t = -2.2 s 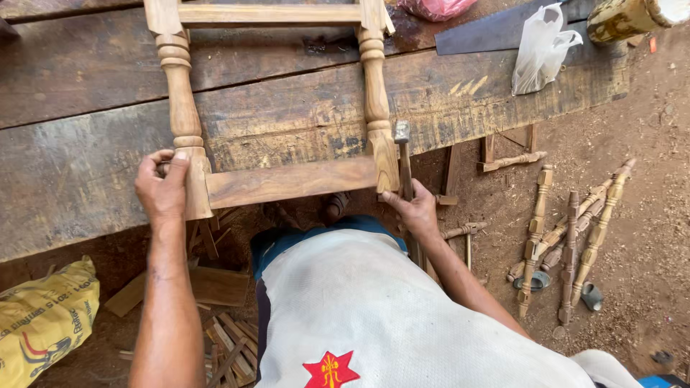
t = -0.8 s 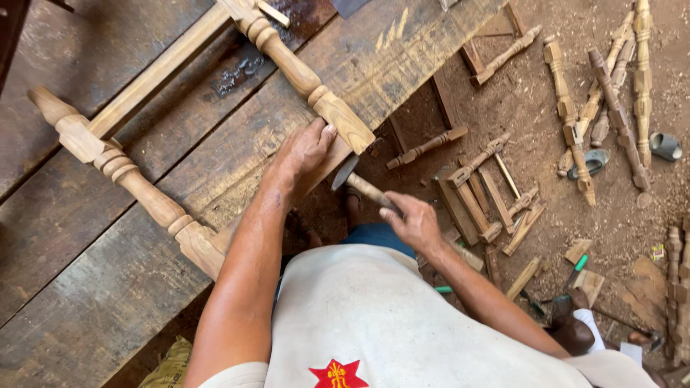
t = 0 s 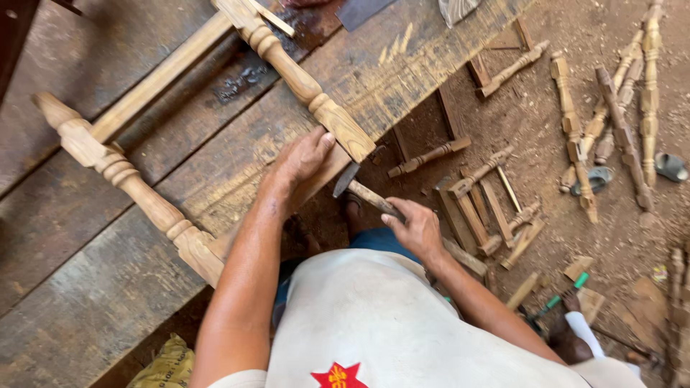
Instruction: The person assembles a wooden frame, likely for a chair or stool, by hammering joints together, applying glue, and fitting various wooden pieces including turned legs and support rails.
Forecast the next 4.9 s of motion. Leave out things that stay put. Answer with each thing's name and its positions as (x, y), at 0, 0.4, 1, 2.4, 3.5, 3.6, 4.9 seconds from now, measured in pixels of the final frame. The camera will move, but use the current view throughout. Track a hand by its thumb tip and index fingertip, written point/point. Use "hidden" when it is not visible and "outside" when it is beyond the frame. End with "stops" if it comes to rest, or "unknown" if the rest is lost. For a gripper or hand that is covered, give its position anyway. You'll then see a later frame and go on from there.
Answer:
hammer with wooden handle: (386, 207) (379, 216) (387, 198) (413, 185) outside outside outside
turned wooden leg: (138, 191) (138, 190) (144, 184) (140, 182) (138, 117) (141, 114) (156, 112)
turned wooden leg: (291, 73) (285, 67) (288, 61) (283, 53) (257, 2) (257, 0) outside
wide wooden rail: (313, 181) (308, 182) (313, 176) (303, 192) (260, 147) (261, 147) (269, 145)
narrow wooden rail: (162, 77) (163, 77) (164, 69) (157, 73) (173, 27) (176, 26) (191, 18)
left hand: (330, 135)/(326, 143) (330, 135)/(329, 133) (328, 125)/(326, 135) (334, 131)/(326, 135) (197, 43)/(175, 56) (201, 43)/(175, 52) (213, 37)/(190, 47)
right hand: (382, 225)/(384, 209) (386, 221)/(386, 207) (386, 214)/(386, 199) (415, 199)/(414, 184) outside outside outside

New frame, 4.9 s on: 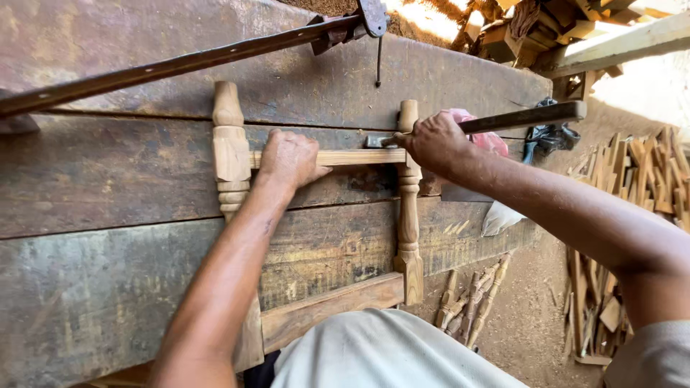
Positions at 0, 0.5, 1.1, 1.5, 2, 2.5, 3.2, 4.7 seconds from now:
hammer with wooden handle: (458, 128) (468, 133) (466, 135) (456, 138) (467, 152) (442, 301) (393, 353) (403, 355)
turned wooden leg: (233, 203) (234, 212) (232, 212) (227, 215) (214, 211) (205, 238) (244, 265) (239, 262)
turned wooden leg: (409, 205) (410, 212) (409, 213) (407, 214) (401, 209) (402, 224) (407, 232) (413, 216)
wide wooden rail: (332, 308) (333, 316) (330, 315) (328, 321) (321, 308) (323, 330) (369, 320) (365, 322)
narrow wooden rail: (329, 157) (332, 168) (332, 167) (326, 169) (317, 161) (310, 169) (336, 185) (335, 173)
left hand: (328, 176)/(297, 160) (329, 181)/(301, 164) (336, 182)/(305, 164) (329, 182)/(295, 164) (320, 184)/(285, 170) (352, 241)/(333, 239) (404, 288)/(384, 282) (404, 284)/(388, 272)
right hand: (430, 158)/(409, 137) (416, 140)/(389, 130) (428, 149)/(397, 136) (415, 152)/(398, 141) (423, 154)/(401, 141) (435, 302)/(444, 302) (388, 365)/(393, 347) (403, 367)/(406, 350)

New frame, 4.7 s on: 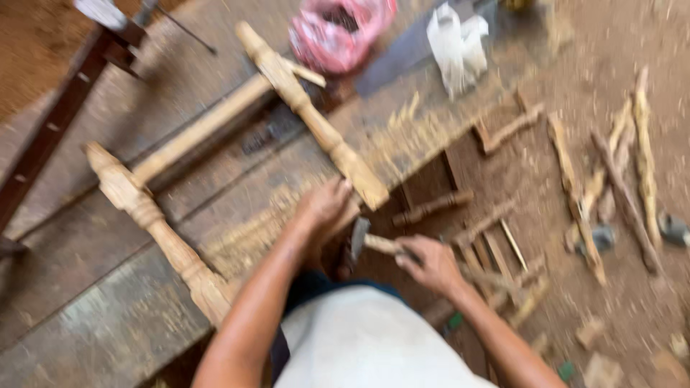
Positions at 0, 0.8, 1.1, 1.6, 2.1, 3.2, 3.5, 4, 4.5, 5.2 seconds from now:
hammer with wooden handle: (399, 250) (303, 160) (294, 130) (290, 145) (314, 141) outside outside outside outside outside
turned wooden leg: (160, 232) (152, 217) (135, 206) (136, 199) (159, 215) (149, 194) (146, 201) (166, 194) (139, 194) (143, 192)
turned wooden leg: (313, 119) (307, 114) (302, 108) (304, 110) (324, 127) (287, 98) (285, 101) (302, 92) (267, 92) (274, 85)
wide wooden rail: (323, 235) (288, 249) (277, 241) (272, 235) (294, 238) (266, 215) (266, 219) (289, 212) (262, 221) (271, 217)
narrow wooden rail: (202, 129) (203, 144) (203, 137) (203, 135) (221, 139) (201, 108) (199, 117) (217, 107) (194, 113) (197, 111)
left hand: (347, 184)/(341, 183) (264, 97)/(259, 71) (253, 109)/(263, 76) (254, 107)/(267, 73) (285, 102)/(275, 87) (228, 100)/(204, 104) (225, 105)/(202, 108) (239, 107)/(217, 105) (192, 130)/(169, 133) (194, 129)/(175, 134)
right hand: (402, 261)/(402, 244) (306, 170)/(292, 145) (293, 145)/(285, 124) (291, 151)/(287, 131) (309, 156)/(321, 142) (230, 25)/(219, 42) (228, 34)/(230, 44) (179, 33)/(154, 43) (156, 8)/(134, 34) (174, 11)/(152, 37)

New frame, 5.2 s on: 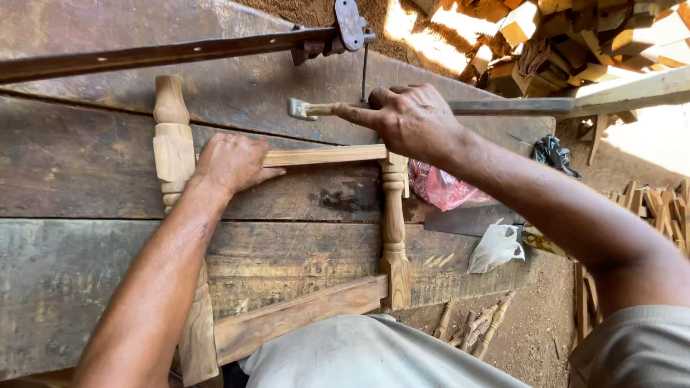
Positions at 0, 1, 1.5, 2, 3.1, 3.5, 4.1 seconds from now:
hammer with wooden handle: (415, 109) (417, 115) (378, 110) stops
turned wooden leg: (176, 199) (162, 202) (186, 207) (185, 250) (199, 243) (195, 242) (176, 236)
wide wooden rail: (302, 315) (286, 314) (310, 315) (310, 315) (310, 315) (310, 315) (300, 328)
narrow wooden rail: (293, 157) (293, 159) (301, 169) (308, 169) (310, 169) (308, 168) (298, 162)
left hand: (283, 177)/(254, 160) (272, 177)/(256, 157) (289, 154)/(266, 152) (207, 186)/(144, 161) (223, 187)/(179, 175) (220, 186)/(166, 176) (195, 181)/(155, 175)
right hand: (383, 112)/(342, 106) (382, 116)/(361, 110) (306, 170)/(302, 148) (293, 182)/(285, 158) (292, 181)/(285, 159) (288, 180)/(281, 156) (409, 234)/(410, 225)

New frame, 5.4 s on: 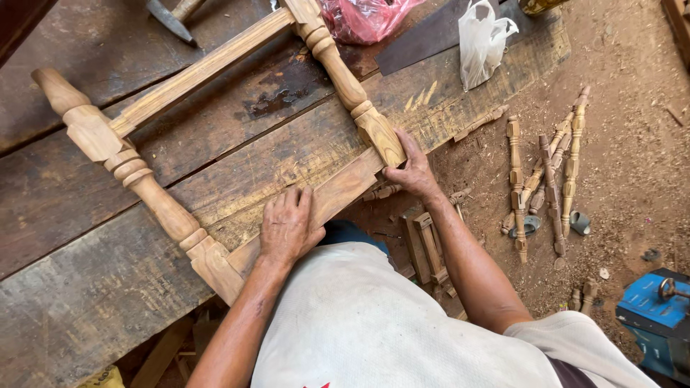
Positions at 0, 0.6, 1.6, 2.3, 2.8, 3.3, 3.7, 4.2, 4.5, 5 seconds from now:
hammer with wooden handle: (181, 13) (181, 13) hidden (326, 247) (362, 259) (435, 234) (450, 217) (413, 222) (300, 268) (207, 305)
turned wooden leg: (146, 189) (111, 195) (82, 195) (126, 196) (126, 196) (126, 196) (126, 196) (127, 205) (75, 247) (34, 300)
turned wooden leg: (343, 81) (325, 67) (360, 76) stops
wide wooden rail: (313, 210) (288, 183) (231, 201) (231, 201) (231, 201) (231, 201) (328, 165) (328, 233) outside outside
narrow wooden rail: (203, 71) (206, 94) (216, 89) stops
left hand: (318, 230)/(305, 190) (297, 209)/(274, 167) (153, 239)/(161, 219) (79, 259)/(73, 248) (96, 290)/(89, 280) (388, 11)/(383, 4) (347, 161)/(305, 105) (322, 232)/(296, 194) outside/(164, 347) outside
right hand: (386, 171)/(392, 129) (378, 145)/(388, 108) unknown

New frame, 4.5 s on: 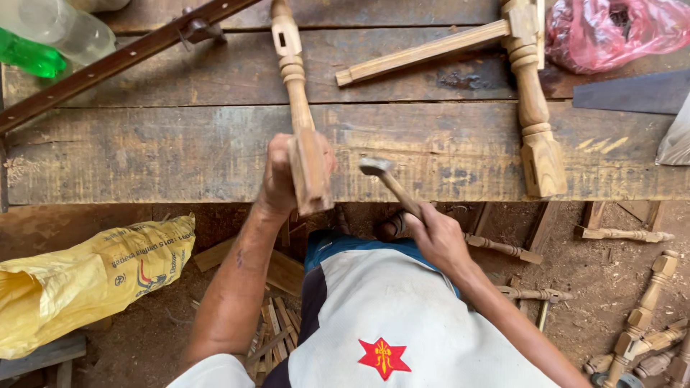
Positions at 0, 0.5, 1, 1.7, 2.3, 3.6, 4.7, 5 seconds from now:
hammer with wooden handle: (410, 205) (336, 185) (333, 172) (390, 118) (412, 139) stops
turned wooden leg: (296, 97) (277, 100) (263, 91) (235, 99) (252, 88) (282, 116) (282, 116) hidden
wide wooden rail: (309, 172) (231, 181) (229, 175) (69, 208) (52, 250) (118, 230) (523, 126) (519, 148)
left hand: (284, 159)/(328, 165) (207, 158)/(276, 170) (200, 156)/(272, 171) (44, 185)/(111, 173) (10, 232)/(83, 210) (80, 220)/(123, 203) (499, 133)/(496, 144) (516, 136)/(501, 154)
right hand: (412, 216)/(414, 207) (344, 191)/(359, 186) (337, 184)/(353, 183) (389, 132)/(403, 131) (278, 203)/(315, 171) (334, 181)/(340, 178) outside outside

